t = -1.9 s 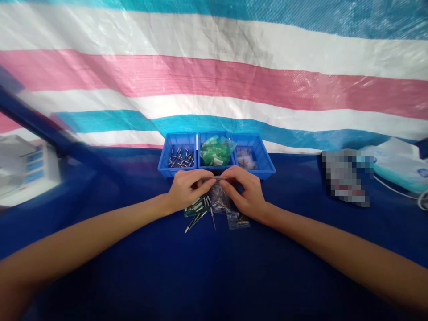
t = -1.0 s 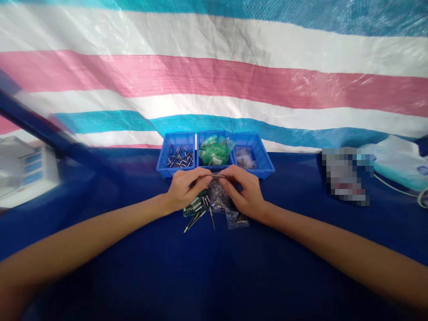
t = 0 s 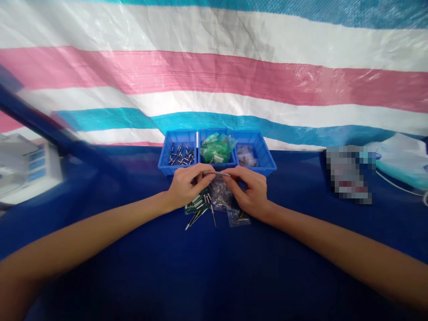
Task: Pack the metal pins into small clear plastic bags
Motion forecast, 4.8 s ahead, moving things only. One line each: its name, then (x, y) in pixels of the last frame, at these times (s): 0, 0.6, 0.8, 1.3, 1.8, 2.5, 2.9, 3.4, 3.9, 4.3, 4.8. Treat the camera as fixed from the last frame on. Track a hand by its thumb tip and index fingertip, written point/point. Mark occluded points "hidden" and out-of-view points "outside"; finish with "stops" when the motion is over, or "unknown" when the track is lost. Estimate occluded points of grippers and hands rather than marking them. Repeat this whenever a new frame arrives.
small clear plastic bag with metal pins: (217, 175) (217, 171) (217, 175) (218, 176) (217, 174) (218, 177) (217, 177) (216, 176) (210, 160) (219, 172) hidden
left hand: (214, 177)/(214, 174) (211, 176)/(202, 162) (204, 175)/(211, 175) (213, 177)/(214, 174) (208, 175)/(214, 175) (215, 182)/(215, 177) (207, 175)/(214, 173) (206, 175)/(210, 171) (199, 157)/(203, 153) (212, 175)/(213, 166) (205, 172)/(210, 168)
right hand: (225, 177)/(220, 176) (227, 177)/(223, 165) (226, 176)/(222, 168) (224, 178)/(221, 178) (229, 178)/(218, 172) (227, 176)/(224, 175) (229, 177)/(221, 176) (226, 177)/(225, 161) (233, 174)/(226, 167) (227, 177)/(224, 178) (245, 147)/(247, 148)

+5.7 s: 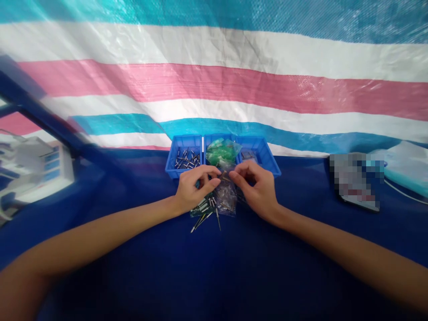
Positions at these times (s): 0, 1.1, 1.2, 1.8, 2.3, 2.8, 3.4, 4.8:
left hand: (219, 179)/(219, 173) (220, 186)/(220, 185) (222, 186)/(219, 187) (222, 182)/(219, 181) (222, 182)/(220, 182) (222, 183)/(221, 184) (227, 186)/(224, 182) (220, 182)/(217, 184)
right hand: (230, 172)/(235, 178) (227, 186)/(226, 186) (228, 184)/(227, 185) (228, 184)/(227, 185) (228, 182)/(230, 189) (229, 183)/(227, 183) (231, 182)/(231, 186) (223, 187)/(225, 191)

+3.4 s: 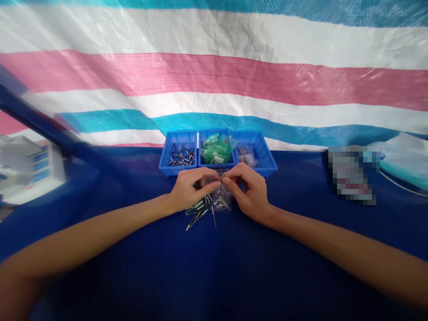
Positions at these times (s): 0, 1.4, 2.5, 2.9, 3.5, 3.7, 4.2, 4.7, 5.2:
left hand: (221, 184)/(218, 180) (214, 179)/(211, 182) (213, 179)/(211, 182) (212, 178)/(211, 182) (209, 178)/(209, 178) (208, 177)/(209, 178) (213, 180)/(213, 183) (215, 182)/(215, 183) (217, 182)/(216, 179)
right hand: (225, 179)/(225, 183) (218, 185)/(219, 189) (219, 184)/(219, 191) (220, 184)/(221, 190) (222, 183)/(222, 190) (222, 184)/(223, 191) (220, 186)/(220, 194) (221, 185)/(220, 193) (224, 182)/(223, 188)

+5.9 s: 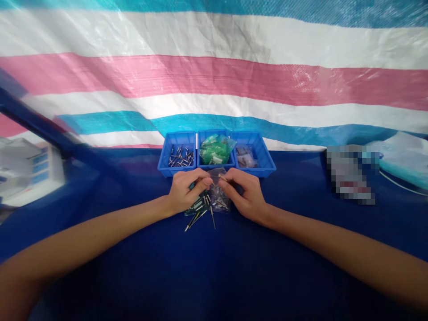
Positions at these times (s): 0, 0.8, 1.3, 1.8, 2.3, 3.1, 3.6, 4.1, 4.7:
right hand: (221, 182)/(224, 191) (218, 186)/(226, 198) (217, 185)/(229, 199) (216, 186)/(227, 200) (221, 182)/(231, 197) (221, 180)/(221, 187) (221, 180)/(218, 183) (219, 182)/(220, 189) (218, 180)/(223, 191)

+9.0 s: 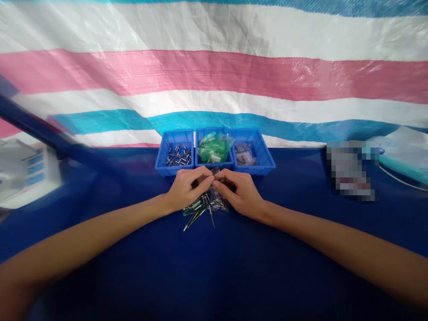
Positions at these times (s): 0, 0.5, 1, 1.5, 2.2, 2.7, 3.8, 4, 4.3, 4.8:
left hand: (213, 178)/(211, 185) (212, 178)/(212, 183) (214, 179)/(211, 184) (212, 178)/(212, 180) (212, 179)/(216, 180) (216, 182)/(213, 186) (215, 181)/(209, 185) (218, 184)/(203, 191) (216, 182)/(209, 187) (217, 183)/(203, 189)
right hand: (214, 183)/(215, 189) (219, 179)/(219, 182) (220, 177)/(223, 185) (217, 183)/(220, 190) (219, 181)/(221, 188) (217, 183)/(226, 193) (220, 180)/(218, 182) (219, 183)/(217, 183) (220, 182)/(219, 187) (217, 182)/(218, 188)

